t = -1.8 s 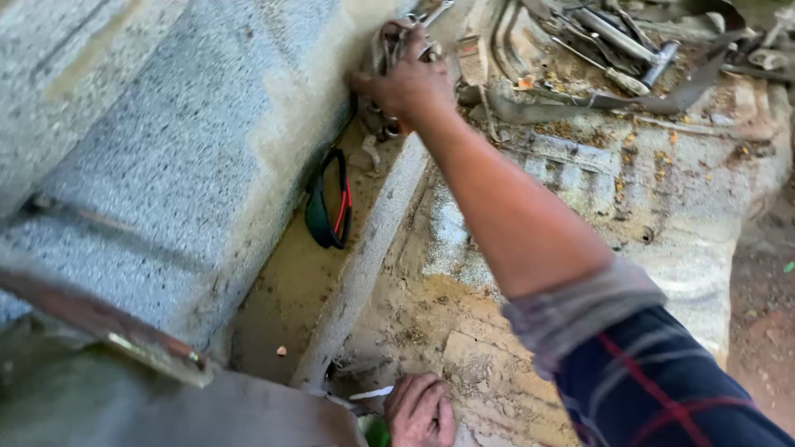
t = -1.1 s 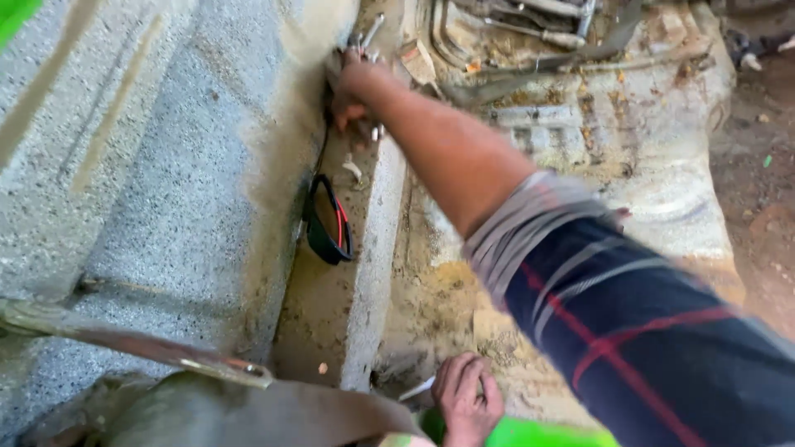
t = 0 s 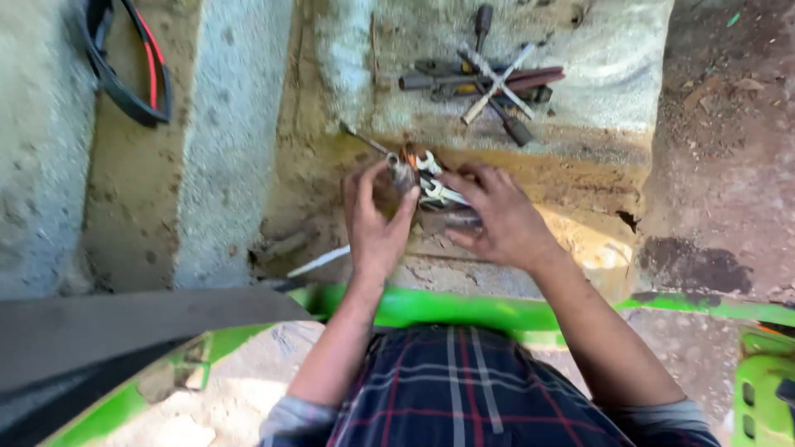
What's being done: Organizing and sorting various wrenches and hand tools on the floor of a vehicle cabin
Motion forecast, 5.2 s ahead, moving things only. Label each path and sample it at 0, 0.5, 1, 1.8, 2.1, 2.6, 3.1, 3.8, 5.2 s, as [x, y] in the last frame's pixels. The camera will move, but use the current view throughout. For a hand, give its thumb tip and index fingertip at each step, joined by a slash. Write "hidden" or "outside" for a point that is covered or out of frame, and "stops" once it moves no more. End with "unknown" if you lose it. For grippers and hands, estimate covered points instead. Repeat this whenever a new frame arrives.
brown leather tool pouch: [437, 192] [435, 177] [432, 187] [432, 187] [432, 187] [432, 187] [422, 187] [421, 202] [395, 205]
bunch of silver wrenches: hidden hidden hidden [407, 249] [409, 248] [368, 256] [386, 159] [381, 188] [352, 281]
silver combination wrench: hidden [447, 172] [557, 104] hidden hidden hidden hidden hidden hidden
left hand: [417, 190]/[387, 162] [367, 124]/[362, 106] [364, 161]/[356, 134] [406, 233]/[421, 219] [404, 236]/[419, 214] [358, 228]/[372, 228] [388, 185]/[376, 166] [382, 196]/[382, 170] [349, 242]/[366, 248]
right hand: [446, 238]/[439, 173] [459, 199]/[468, 186] [553, 136]/[536, 131] [421, 267]/[408, 242] [424, 267]/[412, 243] [427, 238]/[412, 229] [418, 211]/[427, 176] [440, 206]/[430, 185] [400, 236]/[405, 202]

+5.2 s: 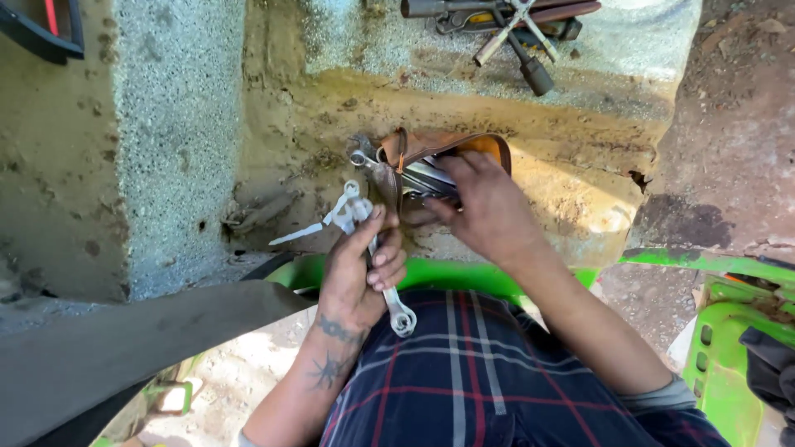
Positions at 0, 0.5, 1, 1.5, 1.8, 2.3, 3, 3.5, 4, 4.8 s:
brown leather tool pouch: [429, 168] [410, 182] [455, 177] [455, 177] [436, 178] [452, 184] stops
bunch of silver wrenches: [376, 258] [378, 247] [429, 247] [378, 242] [367, 179] [354, 200] [397, 218] [392, 224] [402, 222] [385, 238]
left hand: [373, 210]/[395, 220] [399, 222]/[401, 208] [424, 234]/[445, 193] [383, 228]/[382, 200] [417, 207]/[371, 160] [380, 180]/[374, 166] [408, 219]/[402, 179] [403, 213]/[403, 199] [405, 224]/[419, 196] [393, 215]/[400, 204]
right hand: [430, 205]/[441, 165] [452, 175]/[421, 153] [546, 262]/[530, 222] [442, 205]/[451, 171] [430, 191]/[432, 171] [499, 181]/[484, 165] [474, 183]/[457, 165] [470, 219]/[451, 201] [458, 216]/[453, 184] [540, 198]/[534, 191]

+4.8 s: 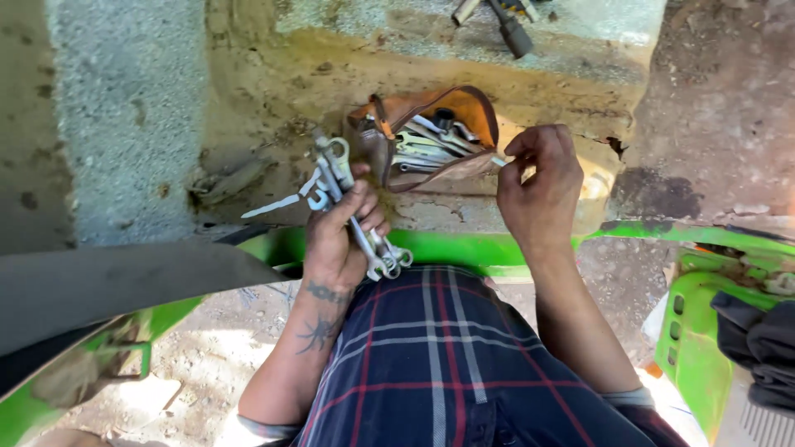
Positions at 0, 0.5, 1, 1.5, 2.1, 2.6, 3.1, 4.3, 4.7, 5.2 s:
bunch of silver wrenches: [354, 209] [346, 207] [343, 209] [343, 213] [335, 191] [358, 190] [372, 195] [337, 174] [355, 181] [383, 184]
small silver wrench: [499, 161] [605, 162] hidden hidden hidden hidden hidden hidden hidden hidden
silver combination wrench: hidden hidden hidden hidden hidden [452, 143] [418, 191] hidden hidden hidden
pair of ring wrenches: hidden hidden hidden hidden hidden hidden hidden [430, 176] [473, 117] [418, 174]
left hand: [362, 183]/[370, 171] [344, 185]/[364, 169] [346, 193]/[364, 169] [340, 196]/[360, 187] [359, 183]/[360, 171] [353, 191]/[389, 182] [408, 212]/[366, 187] [373, 173]/[354, 164] [382, 182]/[378, 160] [392, 177]/[387, 168]
right hand: [518, 163]/[511, 156] [622, 196]/[622, 180] [458, 199]/[458, 188] [401, 181]/[421, 142] [431, 155]/[428, 149] [462, 151]/[441, 124] [412, 194]/[410, 174] [459, 176]/[450, 166] [476, 139]/[451, 102] [422, 195]/[410, 174]

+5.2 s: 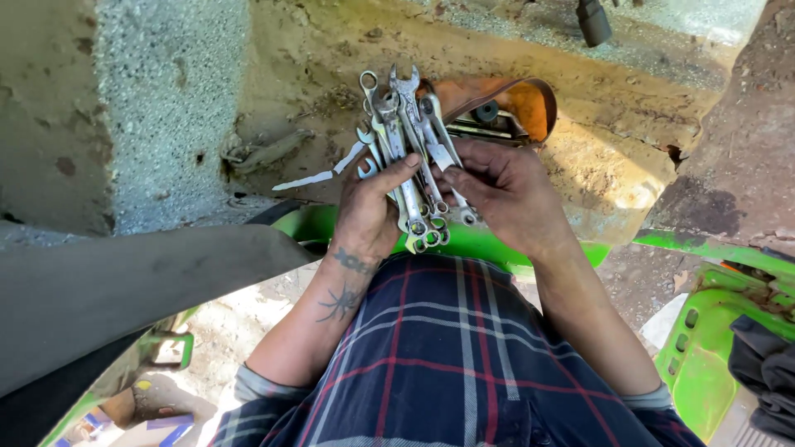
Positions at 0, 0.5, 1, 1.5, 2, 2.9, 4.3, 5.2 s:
bunch of silver wrenches: [407, 161] [408, 170] [377, 161] [380, 165] [369, 164] [372, 162] [387, 141] [572, 14]
handful of hex keys and bits: hidden hidden hidden [471, 135] [523, 98] [512, 96] [478, 112] hidden
left hand: [419, 156]/[414, 145] [436, 173]/[423, 151] [408, 167]/[404, 131] [416, 166]/[411, 139] [396, 168]/[394, 142] [395, 159]/[392, 130] [404, 138]/[409, 109] outside
right hand: [449, 179]/[439, 155] [449, 204]/[436, 185] [469, 171]/[480, 85] [471, 161]/[488, 128] [509, 109]/[508, 78] [499, 110]/[494, 91] [487, 138]/[482, 104] [691, 67]/[682, 29]

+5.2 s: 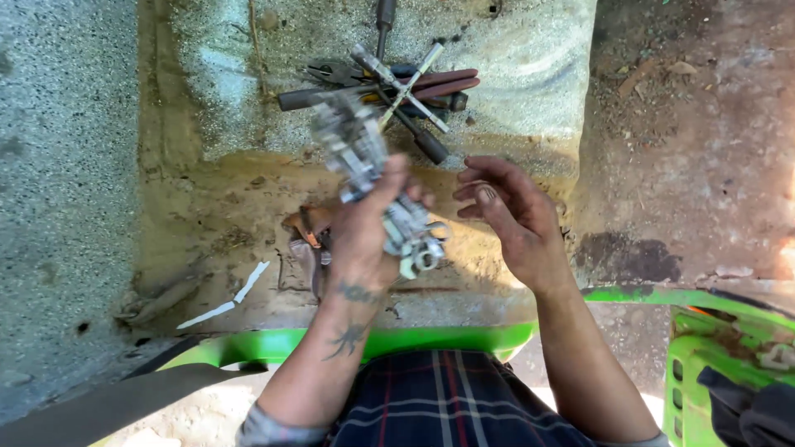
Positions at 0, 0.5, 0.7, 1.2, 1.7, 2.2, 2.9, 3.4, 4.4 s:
bunch of silver wrenches: [375, 180] [471, 90] [458, 82] [400, 53] [422, 86] [430, 100] stops
L-shaped hex key: hidden hidden hidden hidden [445, 65] [475, 76] [503, 75] stops
silver ring wrench: hidden hidden hidden hidden hidden hidden hidden [486, 90] [493, 116]
left hand: [396, 157]/[400, 158] [493, 112]/[486, 62] [481, 92]/[477, 56] [429, 63]/[425, 24] [464, 110]/[448, 65] [432, 124]/[434, 89] [429, 129]/[444, 64] [443, 118]/[435, 69] [440, 117]/[433, 58]
right hand: [483, 192]/[472, 162] [507, 168]/[508, 134] [494, 166]/[490, 143] [493, 163]/[493, 148] [459, 118]/[463, 85] [478, 106]/[480, 79] [478, 111]/[478, 96] [476, 108]/[484, 84] [465, 137]/[473, 113]

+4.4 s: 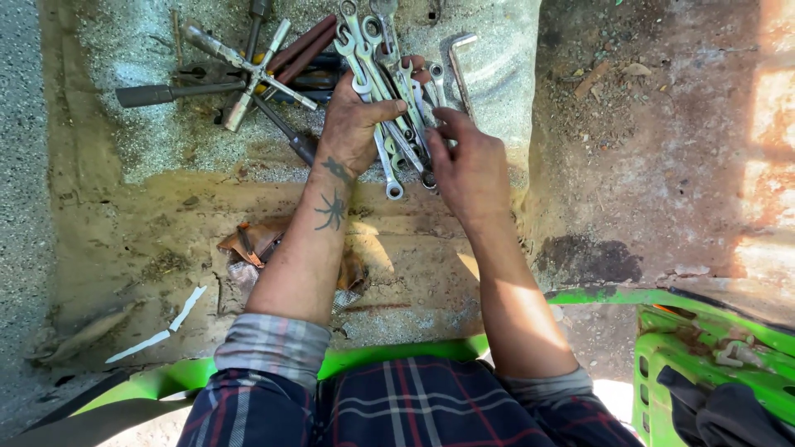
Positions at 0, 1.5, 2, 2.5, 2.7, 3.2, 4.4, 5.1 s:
bunch of silver wrenches: [388, 99] [378, 101] [375, 104] [376, 106] [375, 103] [372, 103] [341, 145] [359, 239]
small combination wrench: hidden [413, 86] [408, 108] stops
slim silver wrench: hidden hidden hidden [448, 92] [458, 80] [480, 78] hidden hidden
long steel wrench: hidden hidden hidden hidden hidden hidden [368, 132] [446, 93]
left hand: [404, 115]/[394, 56] [395, 87]/[374, 65] [391, 90]/[385, 68] [397, 104]/[388, 54] [394, 106]/[389, 52] [393, 104]/[386, 51] [363, 151]/[332, 65] [369, 220]/[367, 198]
right hand: [430, 135]/[438, 111] [450, 114]/[455, 99] [416, 140]/[414, 118] [455, 125]/[458, 108] [471, 117]/[470, 106] [482, 122]/[468, 104] [406, 170]/[409, 150] [470, 148]/[474, 141]

